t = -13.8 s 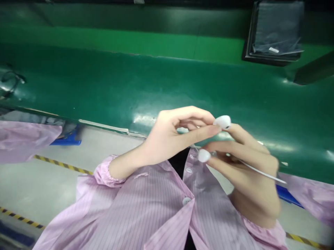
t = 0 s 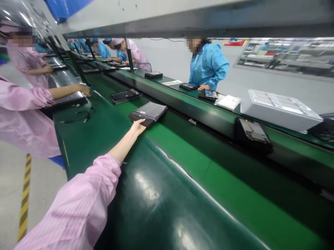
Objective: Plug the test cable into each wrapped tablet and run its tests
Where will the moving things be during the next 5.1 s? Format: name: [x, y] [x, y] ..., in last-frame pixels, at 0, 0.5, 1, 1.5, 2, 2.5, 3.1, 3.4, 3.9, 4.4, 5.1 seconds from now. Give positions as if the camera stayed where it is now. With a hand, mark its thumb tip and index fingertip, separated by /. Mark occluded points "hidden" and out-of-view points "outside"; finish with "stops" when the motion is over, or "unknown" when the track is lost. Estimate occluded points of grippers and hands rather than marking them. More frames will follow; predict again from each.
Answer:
plastic-wrapped tablet on black tray: [149, 112] [134, 226] outside hidden hidden hidden outside outside outside hidden outside
left hand: [142, 114]/[142, 113] [139, 214]/[138, 187] outside outside outside outside outside outside outside outside outside

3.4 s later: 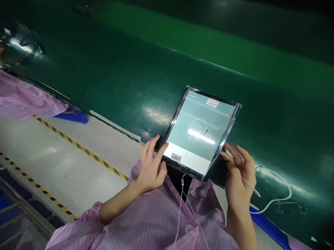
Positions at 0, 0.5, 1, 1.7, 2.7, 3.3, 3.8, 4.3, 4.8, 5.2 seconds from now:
plastic-wrapped tablet on black tray: [200, 133] [200, 133] [201, 133] [200, 133] [195, 135] [185, 137] [174, 139] [182, 141] [190, 143] [200, 136]
white earphone test cable with yellow plug: [287, 198] [287, 198] [286, 198] [286, 198] [266, 206] [300, 175] [315, 163] [287, 152] [285, 154] [270, 149]
left hand: [162, 160]/[168, 142] [164, 165]/[179, 152] [164, 149]/[161, 131] [167, 148]/[166, 129] [176, 170]/[163, 132] [171, 169]/[159, 132] [162, 165]/[151, 135] unknown
right hand: [230, 161]/[234, 146] [229, 161]/[232, 147] [228, 161]/[231, 147] [228, 161]/[229, 149] [252, 88]/[263, 86] [246, 87]/[246, 90] [259, 82]/[248, 97] [235, 90]/[238, 105] [242, 90]/[238, 104] [242, 111]/[235, 110]

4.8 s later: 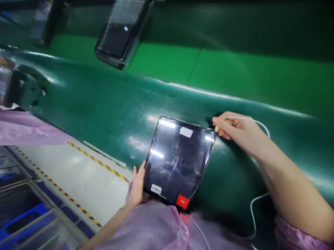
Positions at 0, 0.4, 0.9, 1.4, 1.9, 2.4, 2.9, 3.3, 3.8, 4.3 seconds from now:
white earphone test cable with yellow plug: [258, 197] [250, 183] stops
left hand: [157, 188]/[142, 164] [164, 196]/[144, 162] [147, 160]/[152, 156] [163, 170]/[150, 154] [149, 161]/[152, 155] [150, 172]/[152, 154] [150, 170]/[152, 154] [149, 169]/[152, 154] [158, 174]/[152, 154] [150, 170]/[152, 154]
right hand: [209, 119]/[215, 127] [215, 139]/[215, 132] [206, 172]/[210, 161] [208, 173]/[210, 161] [210, 173]/[211, 162] stops

